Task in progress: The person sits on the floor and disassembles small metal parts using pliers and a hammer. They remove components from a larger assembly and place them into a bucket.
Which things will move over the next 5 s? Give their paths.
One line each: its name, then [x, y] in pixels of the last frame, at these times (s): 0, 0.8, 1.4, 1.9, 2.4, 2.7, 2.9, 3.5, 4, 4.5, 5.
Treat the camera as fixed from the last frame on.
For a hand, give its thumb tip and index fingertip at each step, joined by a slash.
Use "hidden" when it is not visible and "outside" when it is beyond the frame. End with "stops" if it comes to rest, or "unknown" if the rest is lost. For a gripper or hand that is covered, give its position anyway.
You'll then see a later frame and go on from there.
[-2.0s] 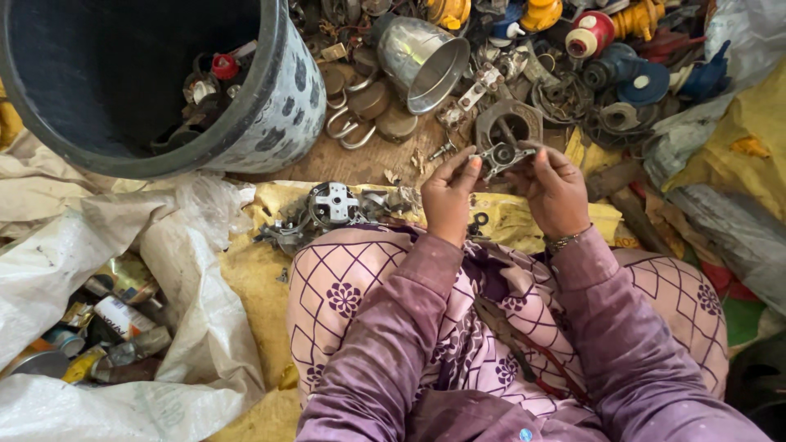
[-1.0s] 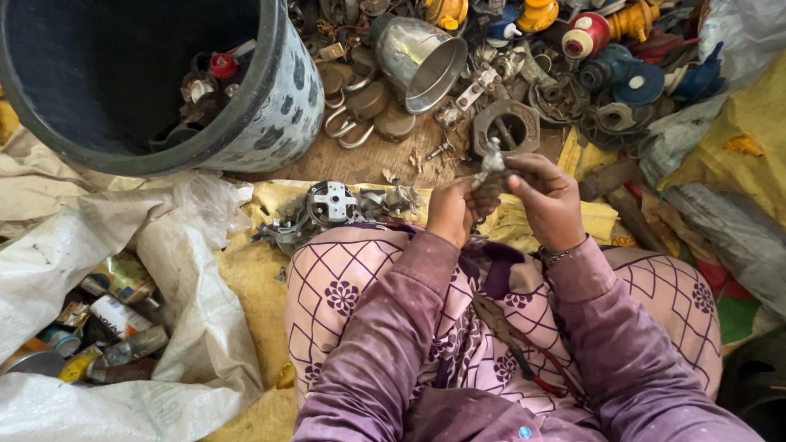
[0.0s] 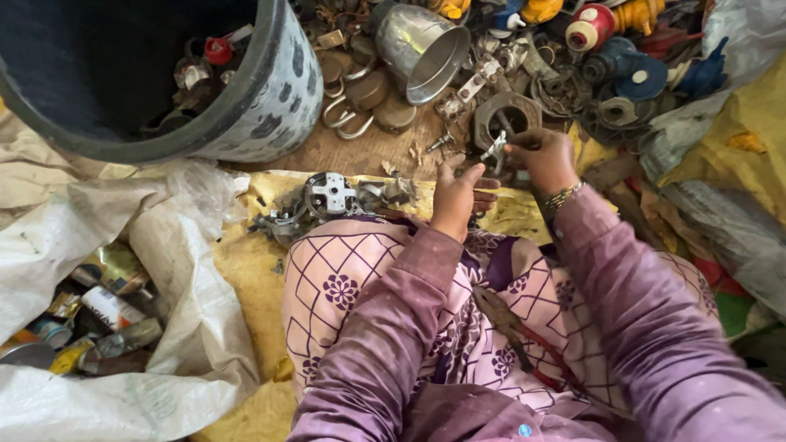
small silver metal bracket part: [496, 149] [505, 127] [505, 127] [505, 127] [505, 127] [505, 127] [505, 127] [505, 127] [505, 127] [505, 127] [509, 119]
small wooden-handled hammer: hidden hidden [546, 223] [578, 138] [547, 170] [702, 72] [548, 154] [778, 92] [561, 182] [520, 223] [520, 223]
left hand: [478, 167]/[467, 156] [489, 169]/[481, 156] [469, 155]/[466, 148] [481, 153]/[480, 147] [484, 159]/[483, 154] [479, 165]/[481, 160] [477, 164]/[480, 162] [472, 169]/[477, 167] [468, 174]/[472, 173] [486, 174]/[490, 175] [494, 173]/[498, 174]
right hand: [505, 144]/[507, 139] [509, 131]/[522, 117] [521, 175]/[514, 183] [557, 142]/[601, 96] [536, 159]/[555, 136] [634, 119]/[703, 80] [529, 145]/[558, 113] [693, 123]/[731, 96] [528, 176]/[551, 143] [489, 161]/[498, 138] [497, 148]/[502, 120]

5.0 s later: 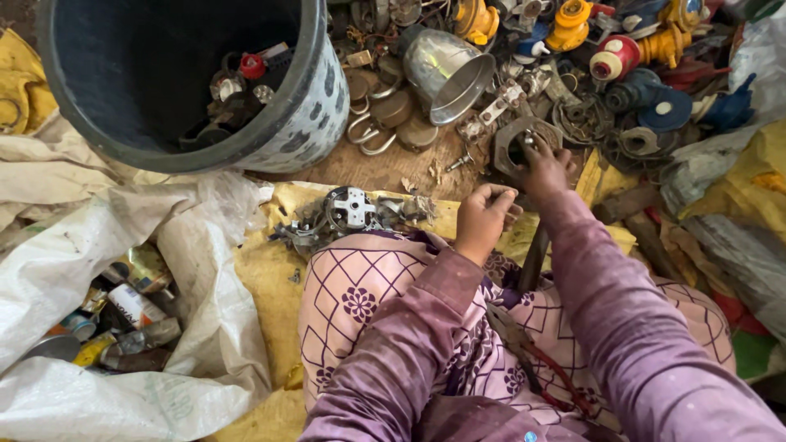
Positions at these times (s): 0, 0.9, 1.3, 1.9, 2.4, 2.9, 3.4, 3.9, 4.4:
small silver metal bracket part: [528, 141] [523, 146] [517, 152] [516, 153] [516, 153] [516, 153] [516, 153] [516, 153] [523, 152]
small wooden-handled hammer: [537, 249] [537, 249] [537, 249] [537, 249] [565, 228] outside [575, 195] [579, 227] [567, 222]
left hand: [511, 193]/[515, 194] [521, 197]/[525, 199] [521, 196]/[525, 198] [494, 177]/[499, 178] [481, 167]/[486, 167] [475, 171]/[481, 171] [475, 167]/[479, 168] [478, 175]/[482, 177] [487, 178]/[491, 180]
right hand: [515, 167]/[520, 141] [523, 161]/[513, 143] [510, 179]/[504, 156] [547, 189]/[584, 175] [554, 208]/[545, 205] [671, 98]/outside [547, 194]/[579, 152] [551, 195]/[565, 175] [524, 145]/[536, 156]

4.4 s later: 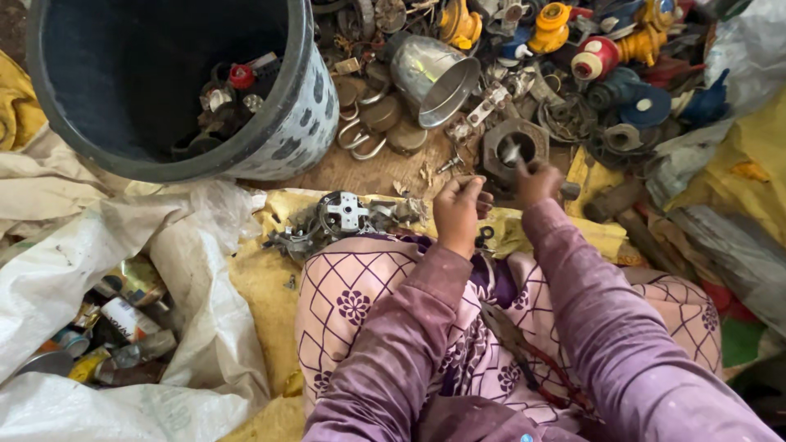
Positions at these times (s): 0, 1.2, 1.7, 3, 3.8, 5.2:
small silver metal bracket part: [511, 153] [484, 199] [467, 191] [468, 203] [469, 206] [478, 209]
left hand: [477, 180]/[482, 182] [467, 179]/[471, 181] [452, 181]/[460, 177] [462, 190]/[491, 168] [466, 188]/[499, 177] [474, 181]/[503, 188]
right hand: [513, 147]/[524, 157] [495, 221]/[489, 226] [509, 162]/[506, 147] [504, 154]/[506, 146] [514, 156]/[513, 153] [511, 159]/[516, 142]

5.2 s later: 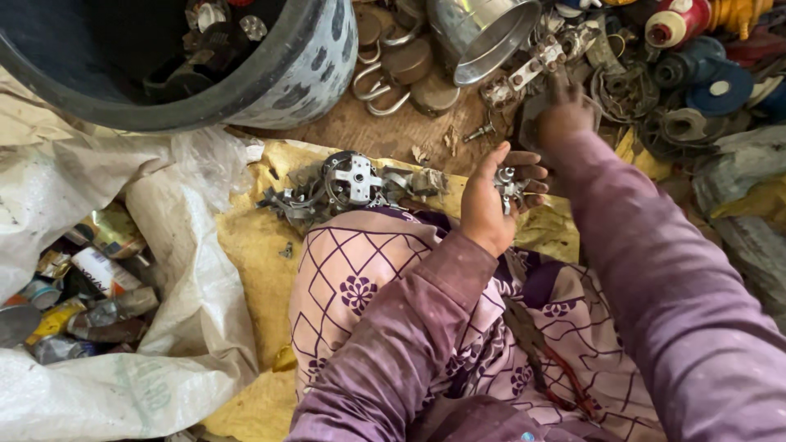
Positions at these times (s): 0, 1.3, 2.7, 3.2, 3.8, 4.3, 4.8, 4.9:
small silver metal bracket part: [508, 189] [497, 189] [490, 182] stops
left hand: [500, 147]/[531, 159] [487, 148]/[518, 160] [478, 143]/[507, 154] stops
right hand: [538, 123]/[547, 104] [544, 127]/[537, 123] [500, 123]/[527, 131] [510, 108]/[541, 108] [546, 123]/[542, 112] [536, 121]/[535, 112] [537, 116]/[536, 100] [533, 111]/[535, 102]

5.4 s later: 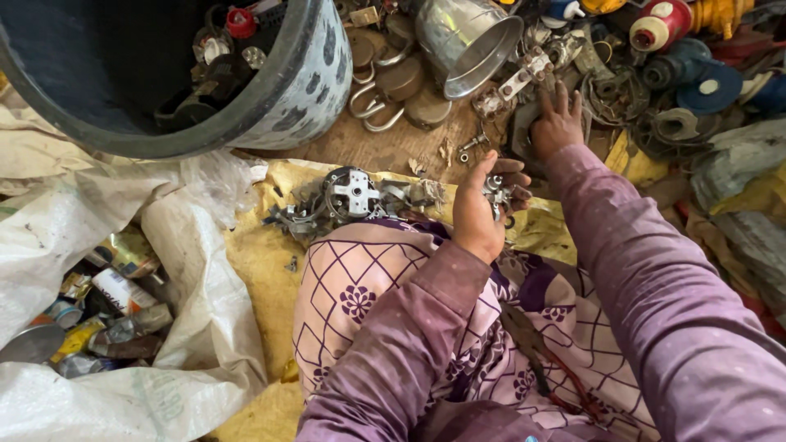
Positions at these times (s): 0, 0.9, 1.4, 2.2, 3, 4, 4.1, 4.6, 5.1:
small silver metal bracket part: [496, 195] [500, 195] [502, 197] [504, 200] [484, 184] [355, 122] [301, 133] hidden hidden
small dark round piece: hidden hidden hidden [591, 115] [574, 140] hidden hidden hidden hidden
left hand: [486, 157]/[514, 167] [491, 157]/[517, 166] [495, 159]/[520, 169] [498, 159]/[522, 170] [484, 155]/[511, 152] [363, 136]/[365, 109] [324, 129]/[314, 106] [312, 154]/[295, 134] [318, 176]/[324, 154]
right hand: [529, 125]/[531, 126] [531, 130]/[532, 125] [531, 126]/[527, 84] [570, 111]/[575, 102] [585, 153]/[579, 131] [637, 178]/[642, 161] [613, 173]/[617, 160] [571, 177]/[567, 172] [549, 185]/[546, 182]

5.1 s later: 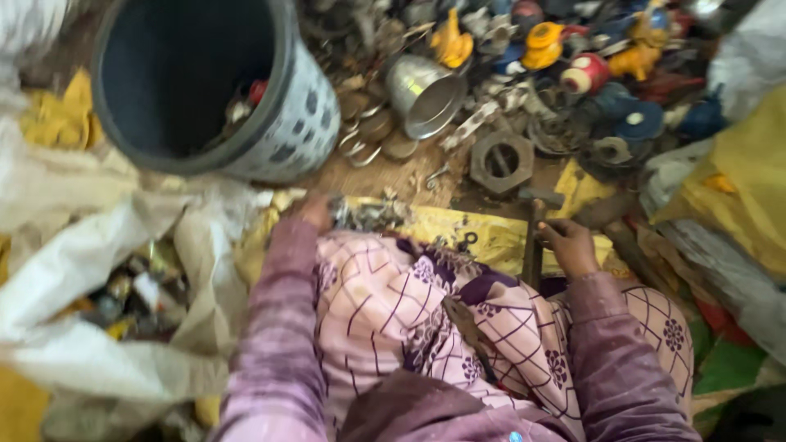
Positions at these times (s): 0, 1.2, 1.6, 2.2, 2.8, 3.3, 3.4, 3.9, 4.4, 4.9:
rectangular metal housing with wiring: hidden hidden hidden [433, 69] [446, 140] [458, 209] [468, 217] [456, 189] [503, 195] [510, 205]
right hand: [537, 219]/[535, 218] [536, 281]/[529, 282] [529, 284]/[520, 285] [524, 252]/[516, 253] [528, 216]/[522, 218] [532, 212]/[528, 214] [531, 212]/[527, 214] [546, 225]/[537, 213] [508, 251]/[526, 207] [534, 252]/[539, 212]

